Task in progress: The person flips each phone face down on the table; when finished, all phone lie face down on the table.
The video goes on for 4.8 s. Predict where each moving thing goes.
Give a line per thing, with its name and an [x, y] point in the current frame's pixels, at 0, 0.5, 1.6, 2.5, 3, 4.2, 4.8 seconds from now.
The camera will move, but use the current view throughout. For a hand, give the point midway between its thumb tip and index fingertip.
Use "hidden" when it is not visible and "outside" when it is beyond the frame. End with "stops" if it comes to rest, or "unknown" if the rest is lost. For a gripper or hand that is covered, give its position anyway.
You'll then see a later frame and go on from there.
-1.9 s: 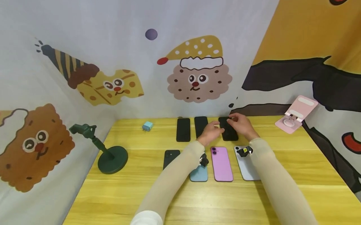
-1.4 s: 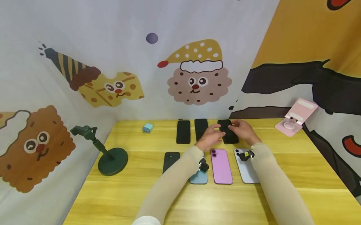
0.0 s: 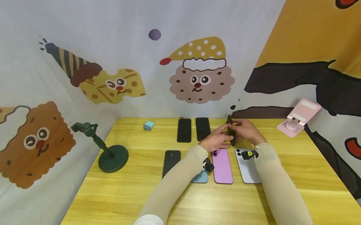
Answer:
left hand: [234, 131] [230, 131] [224, 127] [226, 130] [224, 130] [203, 123] [200, 124]
right hand: [231, 123] [237, 120] [237, 123] [236, 126] [236, 126] [212, 124] [209, 126]

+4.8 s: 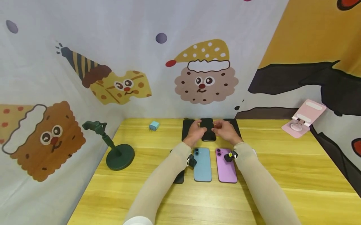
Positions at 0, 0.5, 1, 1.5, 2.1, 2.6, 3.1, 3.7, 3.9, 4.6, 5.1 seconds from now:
right hand: [213, 127] [212, 127] [209, 125] [209, 123] [214, 123] [216, 121] [216, 119] [216, 122] [216, 123] stops

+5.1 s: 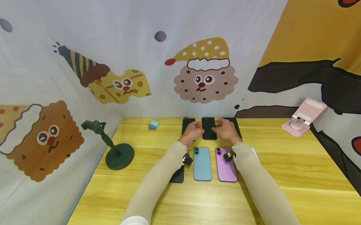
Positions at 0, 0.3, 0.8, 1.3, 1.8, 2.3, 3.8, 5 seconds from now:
left hand: [203, 126] [201, 125] [191, 123] [183, 126] [182, 126] [179, 124] [190, 126] [182, 124]
right hand: [215, 125] [210, 124] [200, 122] [193, 126] [193, 127] [190, 128] [189, 123] [192, 122]

